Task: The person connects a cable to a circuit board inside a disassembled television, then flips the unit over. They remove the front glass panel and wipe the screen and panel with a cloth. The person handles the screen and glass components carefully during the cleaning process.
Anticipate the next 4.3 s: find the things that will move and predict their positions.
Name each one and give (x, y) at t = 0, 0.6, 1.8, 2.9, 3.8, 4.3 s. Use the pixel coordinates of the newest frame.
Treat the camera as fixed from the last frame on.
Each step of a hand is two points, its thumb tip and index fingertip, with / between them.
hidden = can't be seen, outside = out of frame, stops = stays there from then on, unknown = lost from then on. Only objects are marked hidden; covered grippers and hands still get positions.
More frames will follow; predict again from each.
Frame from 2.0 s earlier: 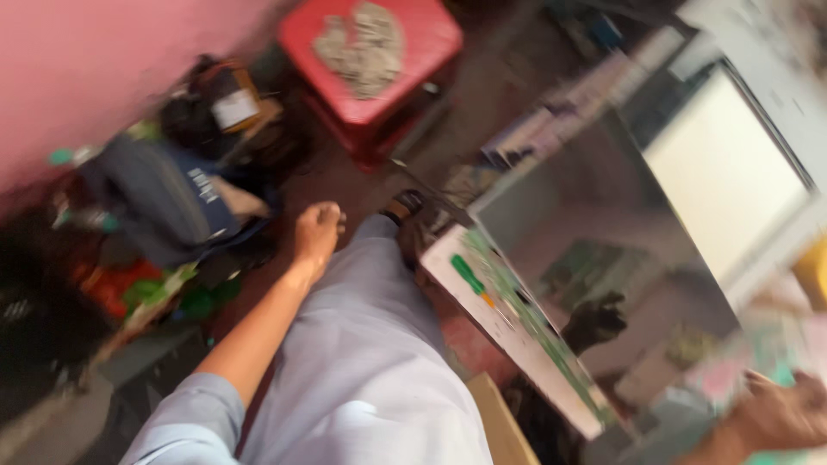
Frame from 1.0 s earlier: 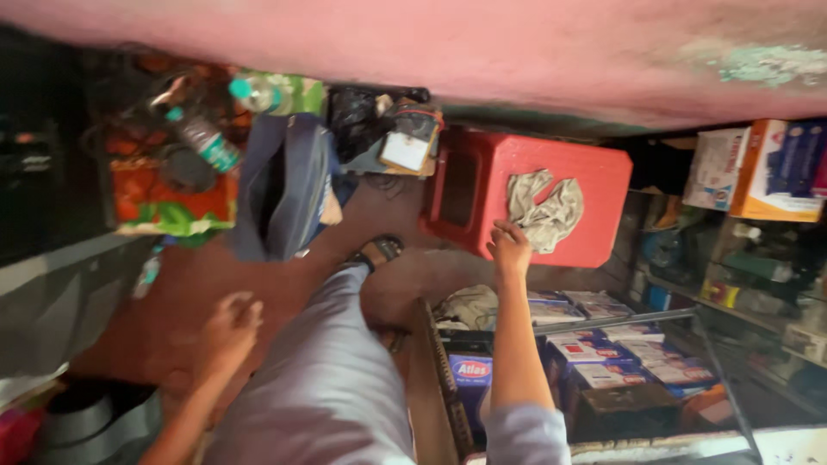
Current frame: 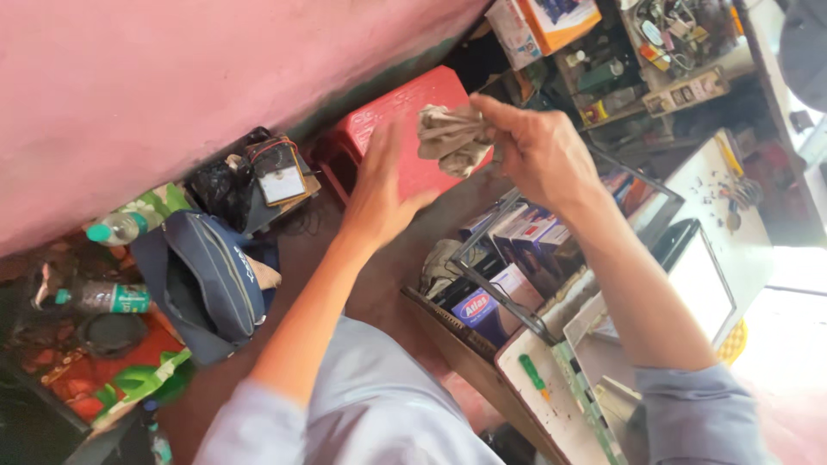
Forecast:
beige cloth rag: (455, 137) (432, 89) hidden outside (590, 431) (540, 388)
glossy LCD glass panel with green circuit strip: (640, 368) (640, 368) (640, 368) (640, 368) (644, 449) (635, 449)
left hand: (431, 193)/(400, 122) (282, 228)/(251, 195) (166, 403)/(144, 351) outside (519, 335)/(551, 373) (506, 327)/(547, 370)
right hand: (507, 135)/(480, 100) (495, 49)/(484, 30) unknown

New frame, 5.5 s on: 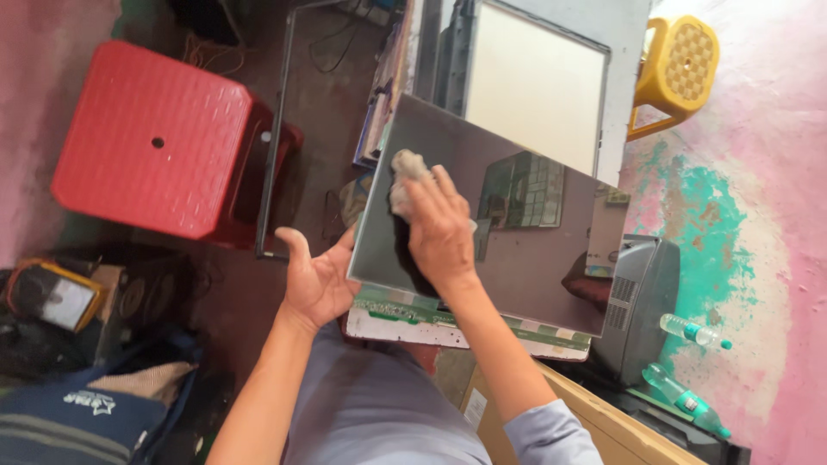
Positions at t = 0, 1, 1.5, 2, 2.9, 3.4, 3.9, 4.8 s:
beige cloth rag: (411, 183) (447, 117) (647, 218) (539, 199) (538, 178) (644, 223) (545, 269) (573, 262)
glossy LCD glass panel with green circuit strip: (491, 217) (488, 219) (493, 213) (498, 216) (491, 223) (501, 225) (514, 216) (523, 227)
left hand: (277, 224)/(378, 217) (374, 167)/(385, 147) (379, 166)/(390, 148) (363, 166)/(373, 152) (361, 167)/(366, 166) (371, 171)/(378, 165) (376, 173)/(383, 168) (365, 234)/(380, 236)
right hand: (417, 213)/(411, 183) (443, 142)/(444, 113) (623, 218)/(631, 208) (532, 226)/(532, 204) (531, 199)/(524, 176) (626, 224)/(628, 216) (520, 297)/(518, 275) (581, 274)/(593, 257)

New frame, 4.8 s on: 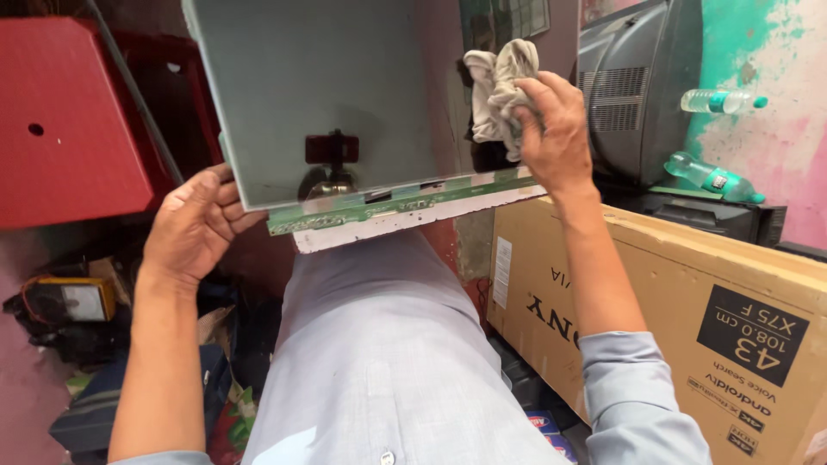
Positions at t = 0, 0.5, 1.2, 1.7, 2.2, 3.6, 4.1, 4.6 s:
beige cloth rag: (501, 93) (289, 125) (294, 178) (463, 120) (215, 95) (560, 19) (434, 126) (611, 163)
glossy LCD glass panel with green circuit strip: (388, 78) (378, 69) (361, 87) (352, 77) (373, 87) (370, 73) (373, 82) (374, 83)
left hand: (210, 170)/(244, 162) (221, 178)/(241, 173) (216, 188)/(236, 187) (216, 187)/(236, 187) (216, 197)/(235, 183) (226, 178)/(247, 169) (227, 173)/(247, 179) (226, 178)/(250, 182)
right hand: (515, 106)/(524, 76) (314, 178)/(297, 144) (334, 221)/(305, 199) (455, 141)/(460, 118) (279, 143)/(244, 115) (551, 34)/(563, 16) (444, 172)/(416, 150) (627, 146)/(638, 126)

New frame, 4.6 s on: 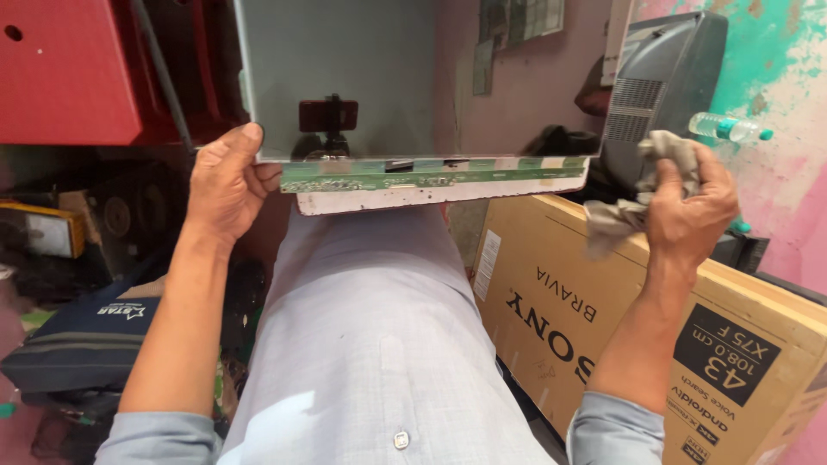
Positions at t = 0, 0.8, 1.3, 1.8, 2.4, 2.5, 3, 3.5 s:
beige cloth rag: (646, 183) (265, 93) (399, 93) (216, 207) (487, 54) (469, 10) (380, 47) (465, 184)
glossy LCD glass panel with green circuit strip: (426, 54) (423, 34) (424, 8) (429, 20) (386, 18) (374, 19) (415, 40) (409, 31)
left hand: (249, 128)/(274, 137) (250, 133)/(268, 145) (245, 131)/(275, 142) (235, 143)/(287, 153) (242, 147)/(293, 154) (249, 140)/(290, 154) (279, 135)/(294, 148) (256, 144)/(292, 155)
right hand: (666, 169)/(682, 150) (283, 125)/(251, 80) (420, 60)/(432, 25) (253, 228)/(230, 195) (557, 32)/outside outside (371, 77)/(357, 40) (471, 202)/(453, 168)

